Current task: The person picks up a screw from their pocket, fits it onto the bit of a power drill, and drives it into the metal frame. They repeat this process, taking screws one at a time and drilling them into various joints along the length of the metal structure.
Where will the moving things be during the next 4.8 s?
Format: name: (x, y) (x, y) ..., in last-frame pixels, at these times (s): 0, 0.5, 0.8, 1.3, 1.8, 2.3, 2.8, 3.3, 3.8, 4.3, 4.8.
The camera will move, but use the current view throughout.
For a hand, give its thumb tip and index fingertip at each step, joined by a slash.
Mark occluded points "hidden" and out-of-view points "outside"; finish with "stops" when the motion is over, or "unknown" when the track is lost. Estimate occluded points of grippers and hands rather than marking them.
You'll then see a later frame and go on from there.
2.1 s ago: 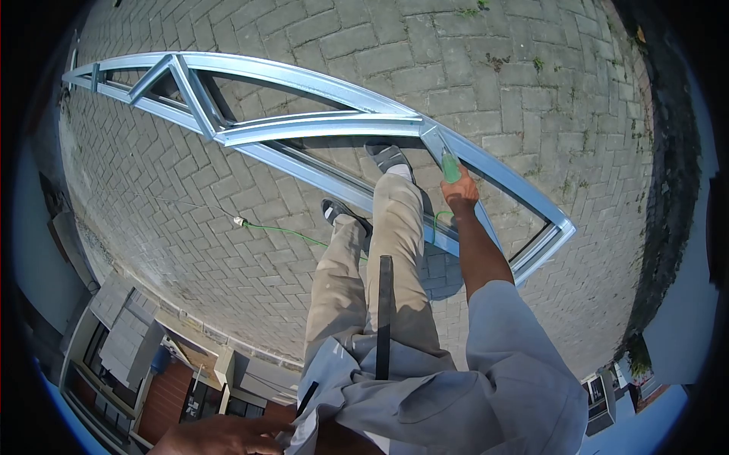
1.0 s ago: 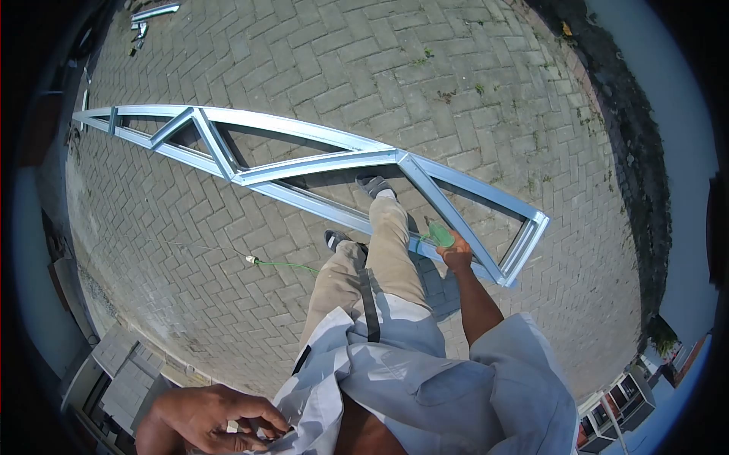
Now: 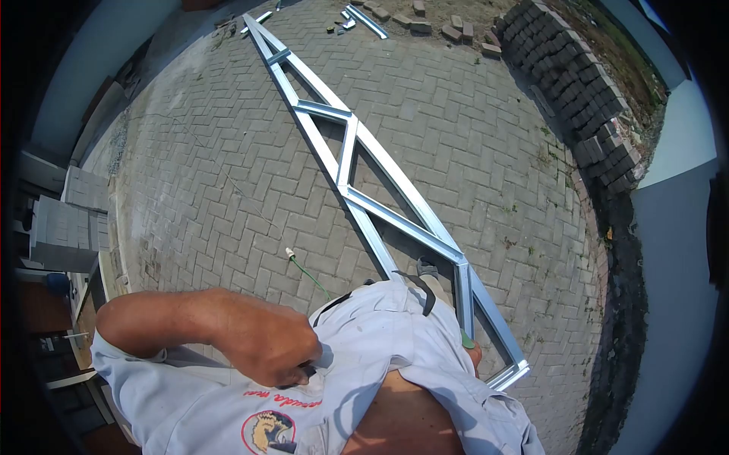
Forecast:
green corded power drill: (467, 340) (469, 321) (473, 324) (475, 328) (475, 327) (478, 334) (468, 332) (466, 339) (462, 335) (463, 332) (481, 302)
handful of small blue screws: hidden hidden hidden hidden hidden hidden hidden hidden hidden (276, 308) (354, 255)
left hand: (296, 377)/(293, 363) (282, 402)/(289, 398) (289, 397)/(312, 386) (292, 404)/(300, 388) (281, 406)/(279, 390) (293, 384)/(286, 374) (310, 378)/(298, 370) (316, 385)/(317, 380) (304, 368)/(308, 360) (287, 328)/(295, 321) (354, 239)/(363, 240)
right hand: (458, 345)/(467, 341) (463, 329)/(471, 322) (466, 331)/(475, 323) (466, 338)/(476, 330) (467, 338)/(479, 329) (462, 335)/(474, 325) (457, 337)/(470, 328) (458, 351)/(470, 342) (455, 347)/(469, 337) (457, 343)/(469, 335) (479, 319)/(493, 302)

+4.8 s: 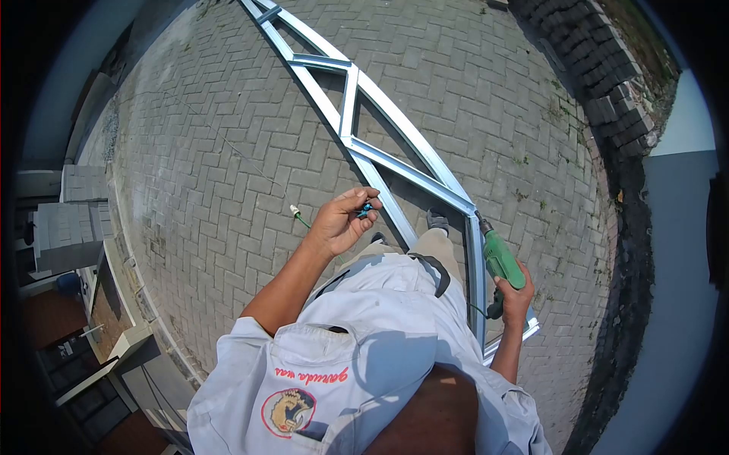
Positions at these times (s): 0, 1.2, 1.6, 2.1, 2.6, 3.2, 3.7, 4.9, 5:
green corded power drill: (501, 259) (466, 263) (473, 262) (515, 241) (497, 224) (483, 228) (482, 227) (488, 221) (487, 222)
handful of small blue screws: (363, 209) (382, 212) (385, 209) hidden hidden (434, 194) (443, 198) (453, 192) (453, 192)
left hand: (363, 191)/(373, 192) (391, 210)/(396, 209) (397, 183)/(406, 199) (408, 205)/(410, 205) (442, 178)/(439, 182) (437, 197)/(435, 196) (447, 201)/(443, 201) (456, 196)/(454, 195) (456, 196)/(454, 195)
right hand: (499, 279)/(513, 260) (478, 297)/(484, 255) (483, 294)/(491, 256) (511, 252)/(521, 244) (493, 228)/(500, 226) (478, 232)/(485, 230) (478, 231)/(485, 229) (486, 226)/(491, 223) (485, 227)/(490, 224)

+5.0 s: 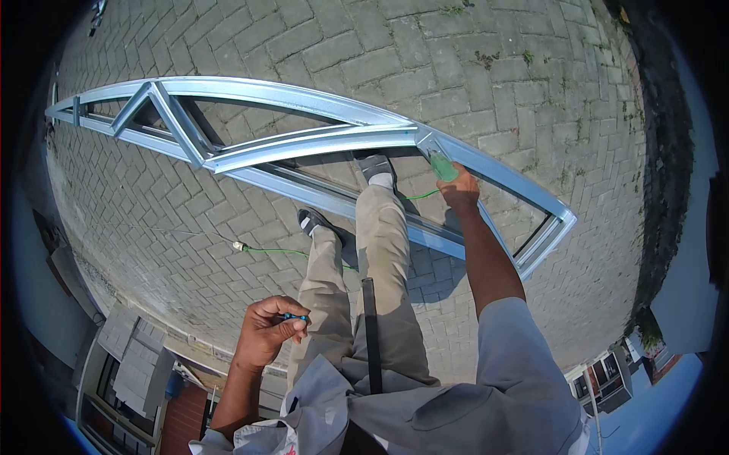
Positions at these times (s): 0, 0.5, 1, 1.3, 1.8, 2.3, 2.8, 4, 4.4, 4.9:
green corded power drill: (442, 166) (443, 163) (440, 163) (442, 161) (435, 257) (414, 267) (422, 269) (414, 168) (400, 154) (390, 153)
handful of small blue screws: (295, 317) (294, 313) (297, 305) (291, 298) (317, 215) (313, 222) (323, 233) hidden hidden hidden
left hand: (303, 323)/(302, 316) (301, 318)/(300, 311) (304, 310)/(302, 303) (301, 304)/(297, 297) (312, 211)/(317, 214) (314, 217)/(317, 224) (325, 225)/(322, 234) (299, 251)/(307, 248) (300, 262)/(307, 258) (299, 262)/(305, 261)
right hand: (442, 181)/(451, 164) (443, 176)/(453, 158) (441, 179)/(450, 160) (443, 173)/(450, 157) (449, 294)/(452, 243) (430, 305)/(428, 250) (439, 306)/(436, 255) (411, 183)/(425, 163) (396, 168)/(407, 150) (388, 169)/(400, 149)

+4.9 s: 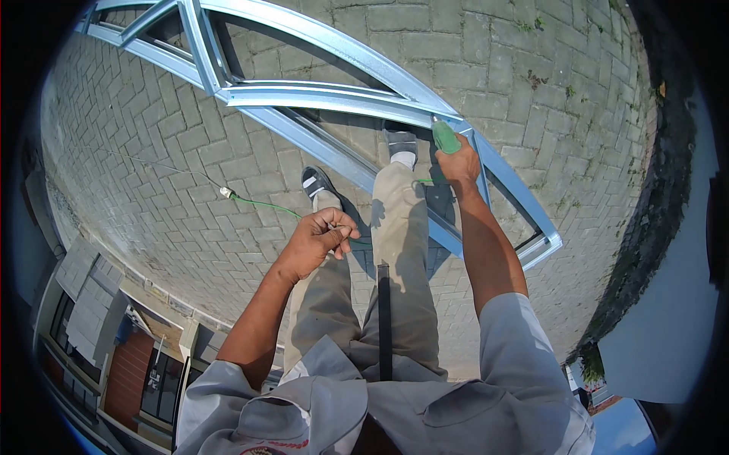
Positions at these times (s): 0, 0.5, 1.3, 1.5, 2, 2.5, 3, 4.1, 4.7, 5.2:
green corded power drill: (445, 138) (446, 132) (447, 129) (446, 129) (446, 139) (470, 257) (467, 254) (459, 149) stops
handful of small blue screws: hidden hidden (331, 227) (331, 224) (331, 219) (362, 194) (373, 192) hidden hidden hidden
left hand: (347, 229)/(353, 228) (347, 229)/(356, 228) (348, 227)/(353, 225) (348, 225)/(353, 221) (346, 220)/(349, 218) (358, 186)/(365, 193) (370, 186)/(373, 198) (347, 218)/(354, 215) (348, 217)/(355, 214) (349, 221)/(358, 220)
right hand: (440, 152)/(455, 136) (447, 145)/(457, 127) (447, 143)/(457, 124) (446, 143)/(456, 124) (452, 163)/(455, 132) (484, 296)/(485, 240) (481, 291)/(483, 239) (454, 162)/(468, 150) (457, 162)/(471, 147) (456, 167)/(466, 145)

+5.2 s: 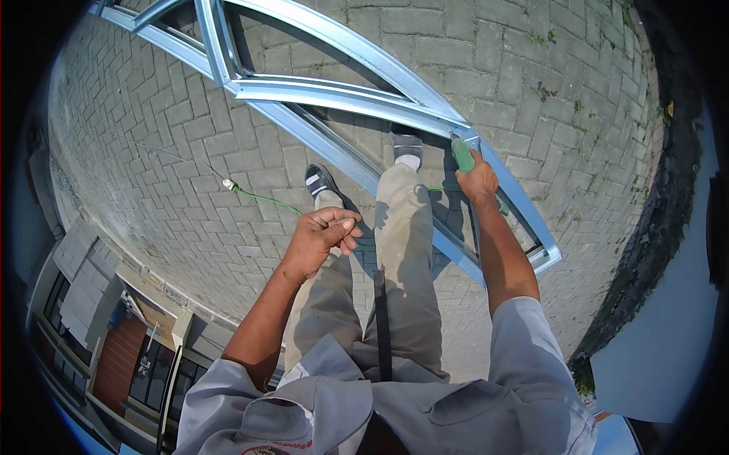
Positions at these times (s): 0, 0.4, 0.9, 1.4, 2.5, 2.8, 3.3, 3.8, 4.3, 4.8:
green corded power drill: (462, 155) (478, 201) outside (166, 432) (114, 214) (135, 180) (197, 106) (221, 104) (217, 100) (215, 97)
handful of small blue screws: hidden hidden (181, 347) (140, 361) hidden hidden hidden hidden hidden hidden
left hand: (351, 222)/(359, 221) (300, 245)/(306, 244) (171, 347)/(185, 342) (132, 358)/(141, 358) (55, 256)/(63, 254) (57, 222)/(63, 221) (106, 178)/(109, 173) (110, 174)/(113, 167) (117, 172)/(120, 165) (116, 172)/(119, 165)
right hand: (460, 175)/(472, 153) (478, 228)/(491, 194) outside outside/(161, 430) (113, 239)/(124, 208) (127, 198)/(146, 178) (188, 117)/(206, 107) (209, 112)/(229, 104) (207, 110)/(226, 102) (205, 109)/(224, 97)

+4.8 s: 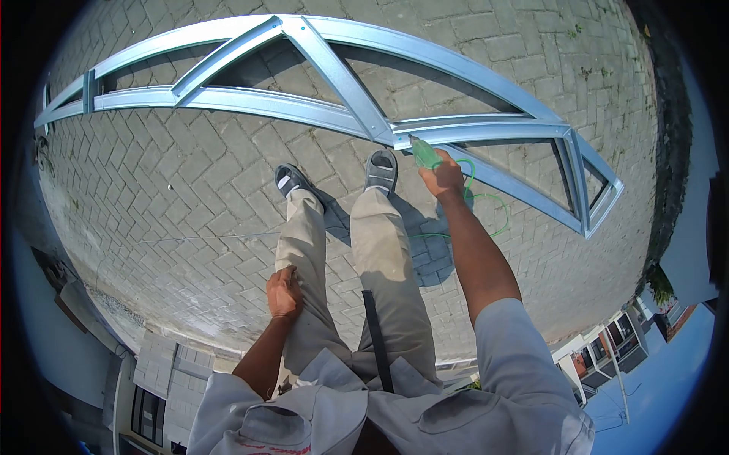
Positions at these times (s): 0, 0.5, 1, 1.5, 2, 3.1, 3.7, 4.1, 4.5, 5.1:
green corded power drill: (426, 154) (425, 151) (425, 164) (431, 248) (445, 241) (433, 158) (428, 157) (427, 155) (422, 152) (427, 168)
handful of small blue screws: hidden hidden hidden (336, 204) (351, 207) hidden hidden hidden hidden hidden
left hand: (292, 278)/(292, 268) (294, 274)/(294, 264) (315, 216)/(317, 212) (332, 198)/(338, 203) (351, 200)/(352, 211) (324, 300)/(294, 275) (322, 294)/(291, 273) (319, 293)/(287, 271) (317, 295)/(287, 274) (282, 330)/(283, 312)
right hand: (423, 168)/(434, 151) (422, 166)/(432, 148) (426, 183)/(433, 160) (450, 279)/(444, 232) (468, 275)/(456, 225) (429, 169)/(439, 156) (426, 172)/(436, 155) (425, 170)/(434, 152) (424, 165)/(430, 149) (438, 194)/(434, 158)

